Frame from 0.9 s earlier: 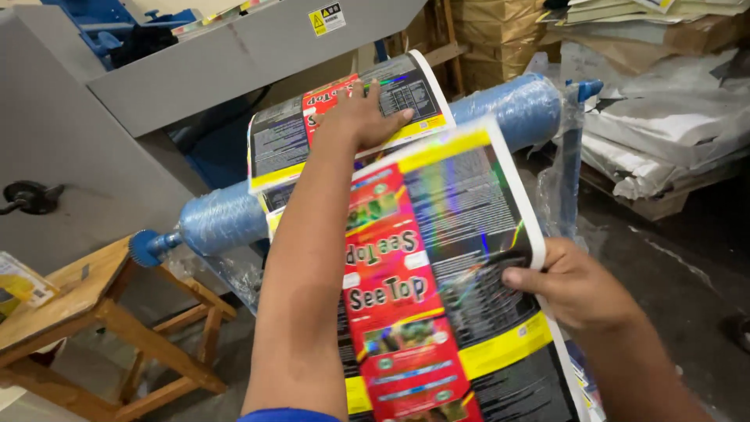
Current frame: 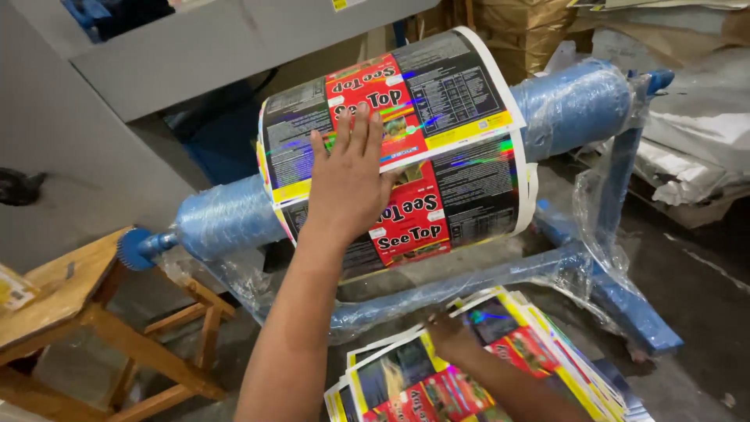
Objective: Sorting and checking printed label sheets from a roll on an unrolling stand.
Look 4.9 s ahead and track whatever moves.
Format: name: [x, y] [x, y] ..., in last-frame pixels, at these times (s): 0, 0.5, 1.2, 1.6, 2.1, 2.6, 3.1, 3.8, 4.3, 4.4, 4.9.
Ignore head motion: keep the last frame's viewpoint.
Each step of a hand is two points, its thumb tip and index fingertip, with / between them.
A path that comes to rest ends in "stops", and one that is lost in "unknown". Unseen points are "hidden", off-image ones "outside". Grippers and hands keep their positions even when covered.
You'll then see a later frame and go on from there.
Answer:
roll of printed SeeTop labels: [393, 164] [391, 167] [377, 154] [374, 147] [370, 153] [368, 167] [396, 157] [388, 161] [371, 171] [368, 172] [355, 180]
red and black SeeTop label sheet: [451, 387] [449, 416] [449, 416] [449, 416] [449, 416] [449, 416] hidden hidden hidden hidden hidden
red and black SeeTop label sheet: [375, 94] [381, 134] [409, 250] [417, 327] [420, 324] [397, 314] [456, 362] [490, 388] stops
red and black SeeTop label sheet: hidden hidden hidden [370, 81] [359, 88] [356, 103] [382, 89] [379, 103] [403, 121] [416, 137] [389, 178]
left hand: [401, 173]/[374, 115] [393, 211]/[391, 171] [381, 87]/[364, 47] [384, 87]/[373, 78] [470, 124]/[419, 60] [480, 140]/[422, 70] [402, 177]/[379, 113] [382, 152]/[381, 131] unknown
right hand: [440, 356]/[425, 324] [507, 221]/[464, 234] [477, 246]/[468, 236] [538, 328]/[510, 297] [511, 340]/[495, 324] [474, 344]/[472, 340] [461, 318]/[454, 303] [545, 144]/[516, 130] [450, 143]/[450, 138] [455, 164]/[454, 156] [525, 303]/[519, 290]

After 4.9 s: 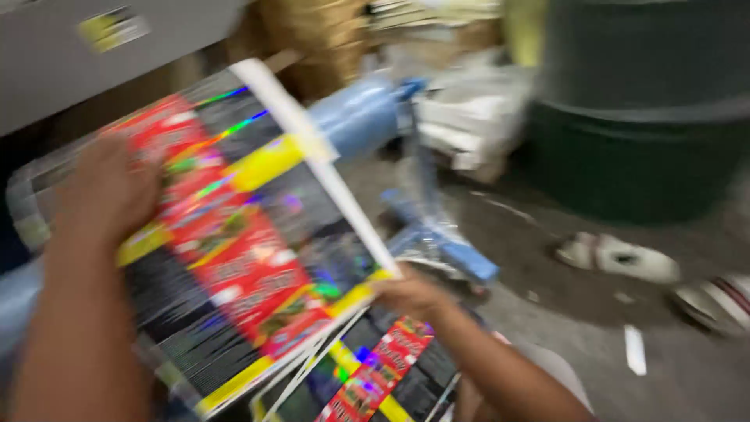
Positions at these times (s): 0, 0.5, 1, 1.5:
roll of printed SeeTop labels: [176, 223] [189, 212] [204, 195] [178, 203]
red and black SeeTop label sheet: [211, 211] [252, 299] [281, 352] [280, 349]
left hand: [158, 157]/[127, 157] [137, 147]/[115, 142] [161, 149]/[138, 153] [279, 137]/[212, 91]
right hand: [377, 285]/[372, 276] [329, 279]/[322, 269] [401, 306]/[375, 279] [366, 322]/[356, 316]

